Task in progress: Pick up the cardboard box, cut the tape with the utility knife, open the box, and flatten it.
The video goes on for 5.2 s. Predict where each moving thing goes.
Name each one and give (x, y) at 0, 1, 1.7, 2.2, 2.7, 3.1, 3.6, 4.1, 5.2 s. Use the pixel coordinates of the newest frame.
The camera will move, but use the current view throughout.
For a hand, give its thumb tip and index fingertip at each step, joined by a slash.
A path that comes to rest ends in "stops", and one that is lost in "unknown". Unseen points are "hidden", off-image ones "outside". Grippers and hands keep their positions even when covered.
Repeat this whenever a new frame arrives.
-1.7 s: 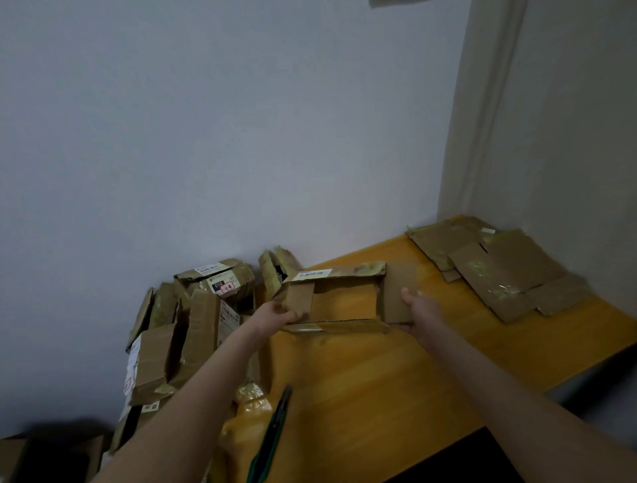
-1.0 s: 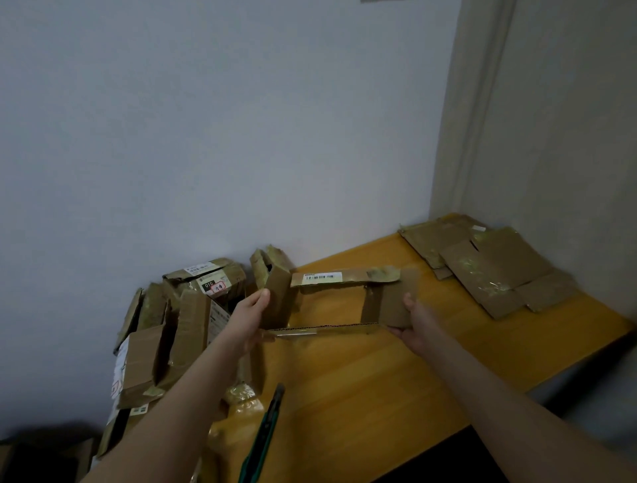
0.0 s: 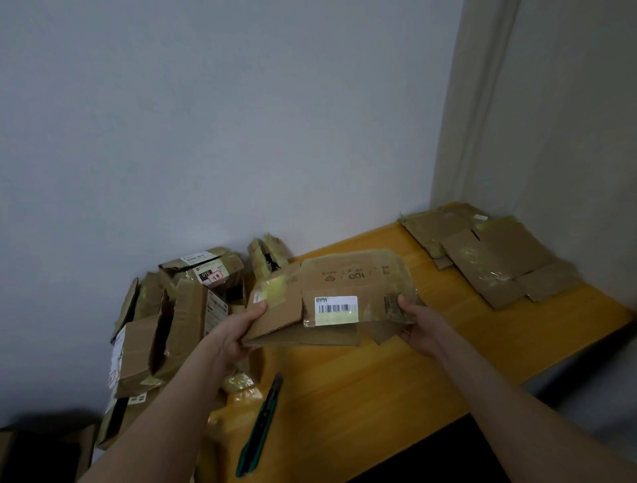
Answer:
brown cardboard box with barcode label: (333, 297) (344, 374) (348, 379) (348, 379) (350, 379) (348, 376) (349, 368) (339, 284) (440, 216)
left hand: (270, 309)/(267, 320) (296, 378)/(272, 362) (344, 370)/(330, 343) (337, 384)/(321, 359) (341, 398)/(321, 371) (303, 401)/(277, 389) (296, 357)/(287, 357) (278, 264)/(277, 260) (412, 212)/(401, 210)
right hand: (392, 300)/(392, 297) (367, 356)/(373, 339) (343, 360)/(348, 334) (350, 367)/(354, 340) (351, 383)/(357, 355) (359, 390)/(363, 357) (362, 378)/(367, 351) (383, 302)/(408, 300) (447, 212)/(451, 198)

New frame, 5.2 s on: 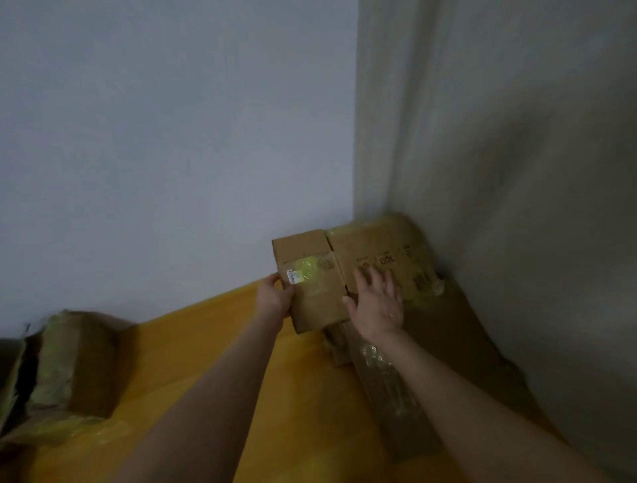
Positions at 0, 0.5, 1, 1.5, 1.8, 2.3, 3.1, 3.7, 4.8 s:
brown cardboard box with barcode label: (353, 272) (368, 280) (360, 281) stops
small cardboard box wrapped in yellow tape: (62, 376) (62, 376) (62, 376) (57, 394) (65, 443) outside outside outside outside
left hand: (293, 286)/(283, 275) (276, 329)/(263, 295) (78, 397)/(67, 354) (20, 429)/(4, 420) outside outside outside outside outside
right hand: (345, 293)/(358, 264) (304, 315)/(308, 285) (96, 393)/(118, 353) outside/(64, 407) (50, 480)/(65, 477) outside outside outside outside

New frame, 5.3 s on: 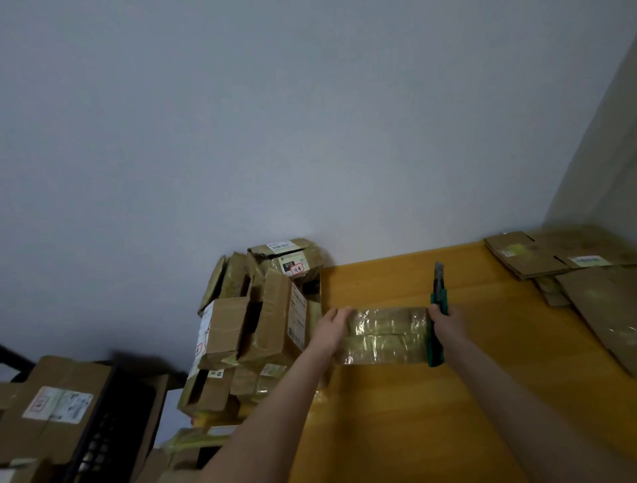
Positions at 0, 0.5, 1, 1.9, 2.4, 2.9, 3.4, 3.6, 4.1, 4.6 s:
small cardboard box wrapped in yellow tape: (384, 336) (377, 349) (367, 356) (366, 344) (366, 343) (366, 341) (387, 350) (387, 362) (386, 328) (379, 334)
green utility knife: (437, 316) (429, 333) (431, 343) (453, 381) (457, 387) (469, 387) (435, 402) (424, 406) stops
left hand: (350, 303)/(343, 306) (365, 365)/(338, 315) (367, 387)/(373, 319) (368, 374)/(375, 312) (369, 373)/(375, 312) (371, 372)/(375, 311) (397, 367)/(372, 312) (387, 351)/(372, 327) (399, 323)/(361, 306) (380, 325)/(361, 314)
right hand: (432, 304)/(431, 310) (422, 322)/(419, 330) (426, 331)/(421, 340) (441, 375)/(433, 347) (439, 383)/(428, 355) (454, 382)/(438, 361) (434, 383)/(437, 381) (404, 357)/(405, 366) (382, 326)/(394, 315) (386, 328)/(389, 321)

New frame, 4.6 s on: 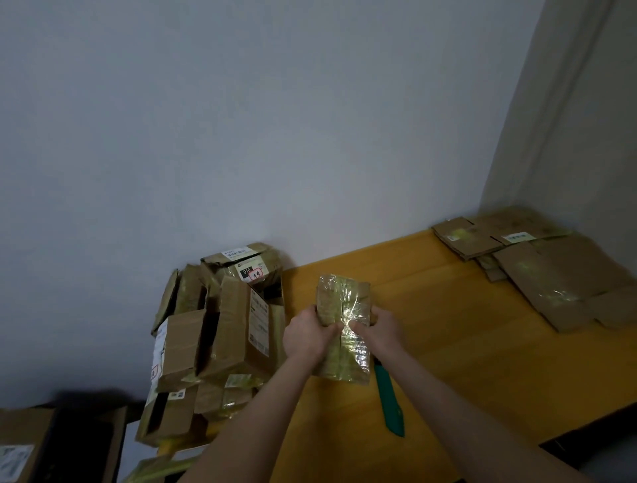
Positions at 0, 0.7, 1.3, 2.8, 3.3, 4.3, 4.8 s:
small cardboard box wrapped in yellow tape: (342, 329) (342, 345) (342, 348) (343, 358) (354, 349) (340, 330) (342, 341)
green utility knife: (387, 392) (383, 379) (390, 338) (362, 378) (400, 326) (400, 312) (431, 354)
left hand: (341, 320)/(323, 311) (329, 339)/(322, 334) (334, 343)/(324, 333) (333, 347)/(325, 352) (343, 344)/(306, 320) (363, 351)/(360, 294) (360, 367)/(355, 307)
right hand: (348, 322)/(350, 314) (384, 401)/(401, 389) (386, 349)/(384, 338) (366, 382)/(375, 381) (403, 329)/(404, 338) (394, 328)/(392, 333) (408, 362)/(407, 343)

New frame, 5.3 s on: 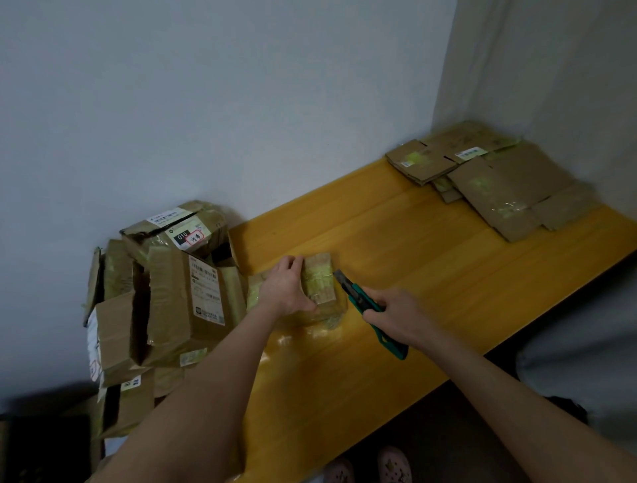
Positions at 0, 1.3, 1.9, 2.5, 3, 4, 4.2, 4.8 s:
small cardboard box wrapped in yellow tape: (295, 292) (294, 287) (272, 291) (268, 290) (284, 287) (295, 270) (300, 257) (299, 255)
green utility knife: (371, 315) (368, 358) stops
left hand: (319, 309)/(299, 253) (306, 280)/(265, 253) (274, 293)/(233, 265) (266, 280)/(204, 255) (261, 275)/(236, 255) (283, 267)/(268, 250) (285, 278)/(273, 275) (286, 281)/(279, 285)
right hand: (363, 310)/(352, 292) (285, 276)/(292, 271) (279, 279)/(278, 279) (276, 271)/(280, 266) (298, 264)/(299, 266) (314, 252)/(312, 248) (309, 246)/(314, 242) (307, 278)/(315, 242)

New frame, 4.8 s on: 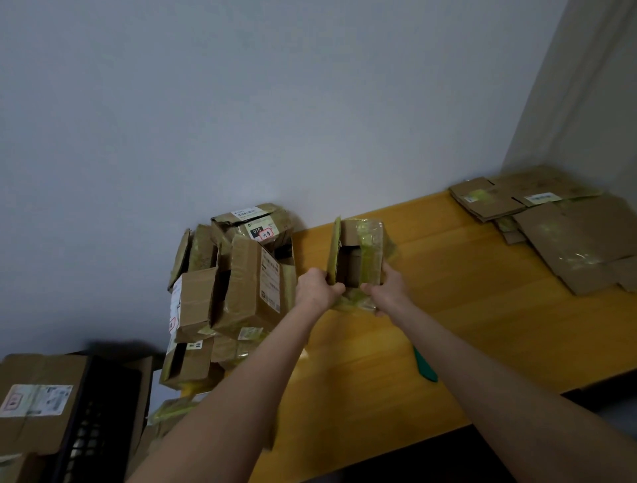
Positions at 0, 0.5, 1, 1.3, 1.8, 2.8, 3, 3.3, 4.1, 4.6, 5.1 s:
small cardboard box wrapped in yellow tape: (356, 264) (362, 267) (377, 268) (357, 276) (363, 261) (359, 234) (348, 240) (359, 239) (359, 251) (358, 261) (360, 259)
left hand: (341, 284)/(333, 287) (332, 264)/(334, 269) (357, 267)/(357, 273) (333, 266)/(330, 261) (326, 250)/(332, 262) (318, 241)/(290, 237) (329, 244)/(297, 237) (320, 243)/(305, 227) (334, 234)/(323, 242) (333, 273)/(322, 222) (324, 246)/(324, 231)
right hand: (360, 285)/(372, 256) (377, 289)/(380, 276) (378, 273)/(409, 274) (391, 262)/(389, 274) (397, 263)/(418, 227) (404, 224)/(396, 244) (394, 226)/(390, 246) (404, 231)/(400, 243) (393, 278)/(395, 250) (418, 230)/(400, 247) (399, 260)/(389, 253)

